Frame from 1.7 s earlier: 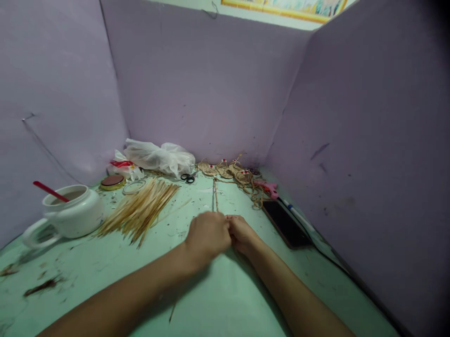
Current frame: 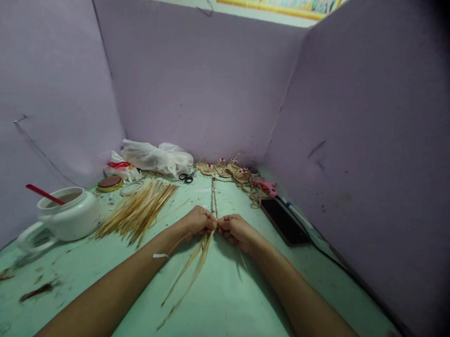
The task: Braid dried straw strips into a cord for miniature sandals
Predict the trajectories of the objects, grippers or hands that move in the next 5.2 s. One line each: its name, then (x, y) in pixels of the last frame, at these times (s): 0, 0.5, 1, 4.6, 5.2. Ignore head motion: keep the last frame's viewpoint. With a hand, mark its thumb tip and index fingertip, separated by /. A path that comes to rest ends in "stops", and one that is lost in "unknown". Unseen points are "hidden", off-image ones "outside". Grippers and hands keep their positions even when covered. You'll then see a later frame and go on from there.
single dried straw strip: hidden hidden hidden (214, 194) (237, 230)
left hand: (215, 227)/(216, 228) (209, 226)/(204, 231) (223, 240)/(221, 241) (214, 230)/(210, 233) (218, 224)/(214, 232)
right hand: (217, 225)/(220, 229) (215, 227)/(221, 228) (219, 230)/(218, 228) (187, 173)/(186, 167) (225, 218)/(221, 217)

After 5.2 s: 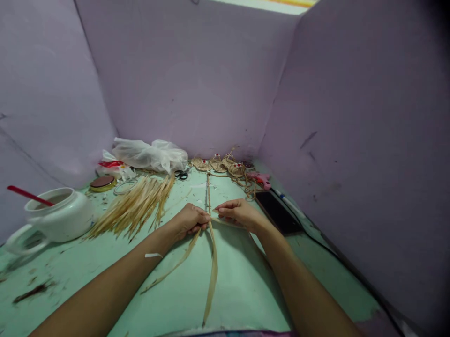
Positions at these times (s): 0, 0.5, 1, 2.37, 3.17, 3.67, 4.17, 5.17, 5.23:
left hand: (212, 218)/(208, 226) (212, 219)/(209, 226) (215, 220)/(208, 228) (215, 218)/(212, 224) (204, 223)/(202, 227) (216, 255)/(220, 246) (210, 221)/(212, 226) (208, 230)/(207, 234) (209, 229)/(206, 234)
right hand: (219, 212)/(216, 211) (213, 220)/(215, 224) (216, 222)/(218, 224) (211, 220)/(214, 220) (212, 226)/(216, 226) (210, 226)/(211, 227) (211, 223)/(214, 226) (215, 232)/(213, 237) (214, 234)/(211, 240)

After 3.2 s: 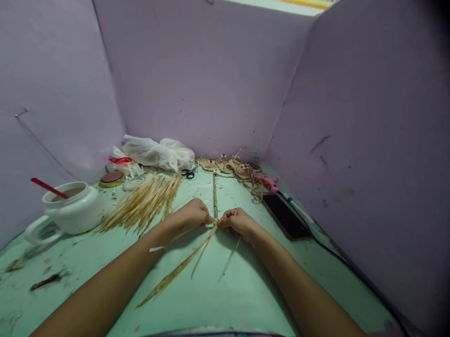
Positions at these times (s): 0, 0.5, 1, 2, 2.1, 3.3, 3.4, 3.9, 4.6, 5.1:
left hand: (212, 223)/(210, 226) (224, 255)/(227, 246) (219, 221)/(220, 226) (216, 229)/(215, 233) (217, 229)/(214, 233) (214, 236)/(213, 243) (218, 241)/(217, 245) (217, 220)/(218, 228) (216, 232)/(214, 234) (219, 228)/(214, 229)
right hand: (219, 226)/(224, 226) (218, 225)/(219, 226) (219, 223)/(222, 226) (223, 232)/(221, 237) (222, 234)/(219, 239) (220, 228)/(219, 231) (221, 229)/(220, 229) (219, 225)/(222, 228) (223, 231)/(222, 238) (226, 223)/(228, 230)

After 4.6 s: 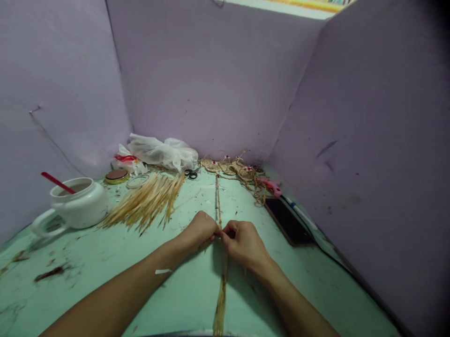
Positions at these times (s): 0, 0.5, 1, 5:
right hand: (224, 233)/(223, 240) (228, 225)/(229, 232) (232, 214)/(233, 217) (217, 173)/(214, 175)

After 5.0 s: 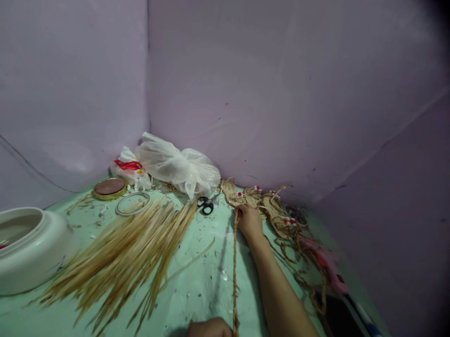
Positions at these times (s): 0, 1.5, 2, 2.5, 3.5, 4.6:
braided straw cord: (235, 271) (194, 204) (177, 194) (222, 256) (233, 245) (227, 216)
right hand: (240, 213)/(235, 211) (257, 236)/(255, 236) (264, 235)/(261, 236) (251, 233)/(248, 229) (242, 262)/(242, 256) (254, 231)/(244, 218)

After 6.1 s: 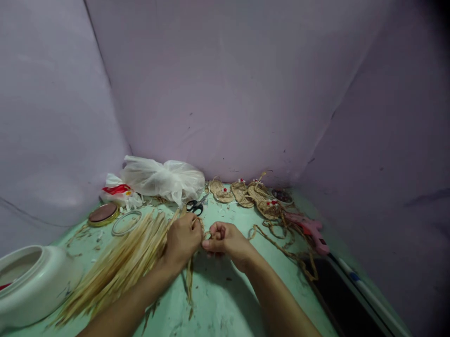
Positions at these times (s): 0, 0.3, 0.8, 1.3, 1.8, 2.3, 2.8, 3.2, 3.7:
braided straw cord: (202, 236) (198, 234) (206, 238) (206, 241) (207, 253) (211, 236) (228, 228) (229, 215) (230, 215)
left hand: (195, 221)/(197, 227) (192, 219)/(196, 223) (200, 223)/(203, 227) (196, 227)/(196, 233) (200, 246)/(198, 250) (205, 232)/(203, 239) (222, 232)/(224, 238) (222, 214)/(223, 215) (221, 215)/(222, 216)
right hand: (203, 243)/(215, 234) (196, 236)/(200, 238) (208, 240)/(210, 244) (209, 241)/(207, 244) (205, 256)/(213, 267) (217, 243)/(223, 244) (233, 218)/(232, 224) (233, 203)/(232, 210) (231, 204)/(229, 207)

